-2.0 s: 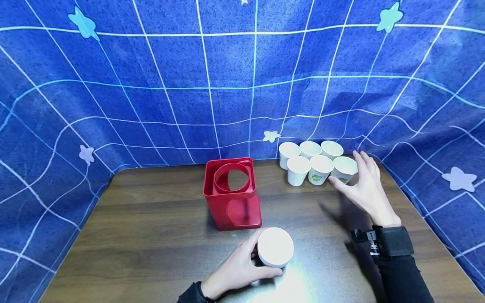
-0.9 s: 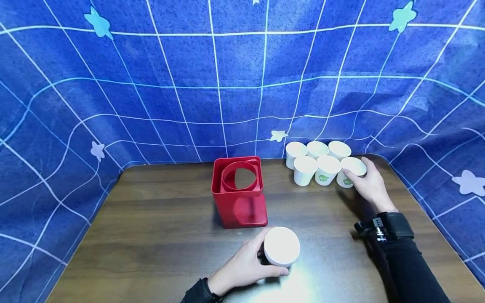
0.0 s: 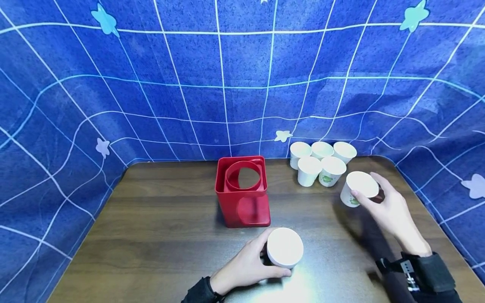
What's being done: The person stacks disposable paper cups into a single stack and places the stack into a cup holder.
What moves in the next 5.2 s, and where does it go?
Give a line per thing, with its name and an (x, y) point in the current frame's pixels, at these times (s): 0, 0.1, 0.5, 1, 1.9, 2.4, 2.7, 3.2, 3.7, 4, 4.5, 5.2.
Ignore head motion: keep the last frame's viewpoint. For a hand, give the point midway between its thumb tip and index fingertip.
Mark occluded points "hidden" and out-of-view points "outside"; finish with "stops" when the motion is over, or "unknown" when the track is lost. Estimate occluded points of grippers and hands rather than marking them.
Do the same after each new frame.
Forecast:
white paper cup with green logo: (358, 189) (356, 191) (339, 199) (308, 212) (288, 245) (283, 247) stops
right hand: (358, 182) (357, 185) (336, 192) (303, 208) (283, 241) (274, 248) (274, 249) (276, 247) (294, 217) (314, 192) (322, 178) (328, 167)

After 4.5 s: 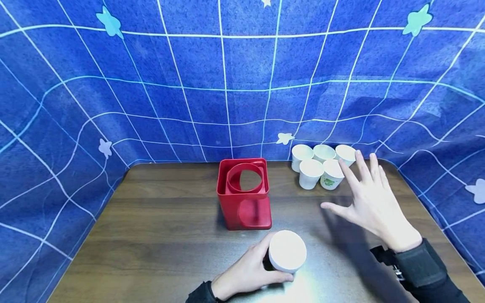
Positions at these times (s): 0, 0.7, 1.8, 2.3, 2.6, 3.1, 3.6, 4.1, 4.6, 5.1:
white paper cup with green logo: (332, 174) (332, 174) (333, 175) (339, 183) (340, 183) (330, 191) (317, 198) (313, 207) (297, 230) (293, 242)
right hand: (326, 182) (331, 170) (329, 169) (333, 179) (335, 181) (327, 186) (315, 193) (313, 206) (295, 228) (292, 239)

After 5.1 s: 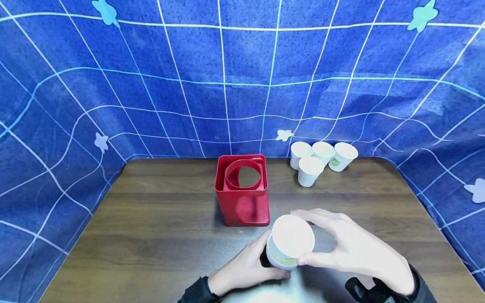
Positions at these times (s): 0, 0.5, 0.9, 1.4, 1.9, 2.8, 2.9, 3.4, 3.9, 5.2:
white paper cup with green logo: (291, 240) (289, 243) (287, 246) (286, 248) stops
right hand: (290, 238) (286, 242) (281, 245) (279, 250) (280, 244) (309, 185) (311, 180) (310, 166) (307, 165) (303, 172)

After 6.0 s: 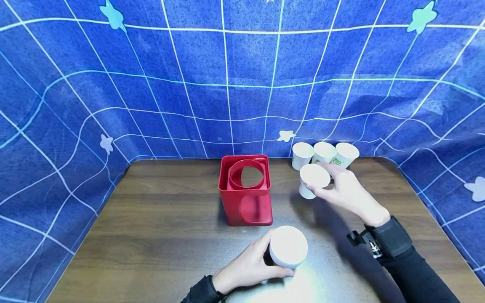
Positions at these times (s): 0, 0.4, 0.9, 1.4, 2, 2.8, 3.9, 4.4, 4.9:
white paper cup with green logo: (313, 181) (312, 188) (307, 204) (298, 224) (293, 237) (289, 243) stops
right hand: (306, 178) (308, 185) (302, 201) (292, 220) (287, 233) (280, 244) (286, 239) (307, 193) (338, 149)

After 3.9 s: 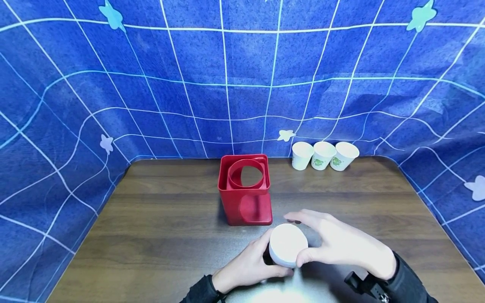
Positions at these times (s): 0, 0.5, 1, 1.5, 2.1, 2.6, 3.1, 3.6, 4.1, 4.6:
white paper cup with green logo: (344, 156) (344, 156) (344, 156) (344, 156) (344, 156) (344, 155) (345, 156) (345, 169) (342, 172) (331, 178)
right hand: (285, 239) (307, 192) (337, 148) (354, 137) (349, 147) (343, 153) (343, 151) (342, 163) (337, 168) (326, 175)

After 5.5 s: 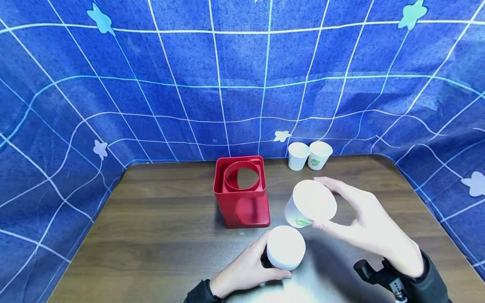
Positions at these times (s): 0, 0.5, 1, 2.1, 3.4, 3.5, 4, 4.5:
white paper cup with green logo: (310, 205) (297, 223) (292, 230) (287, 243) stops
right hand: (310, 204) (296, 221) (290, 227) (281, 243) (282, 245) (285, 245) (308, 200) (321, 158)

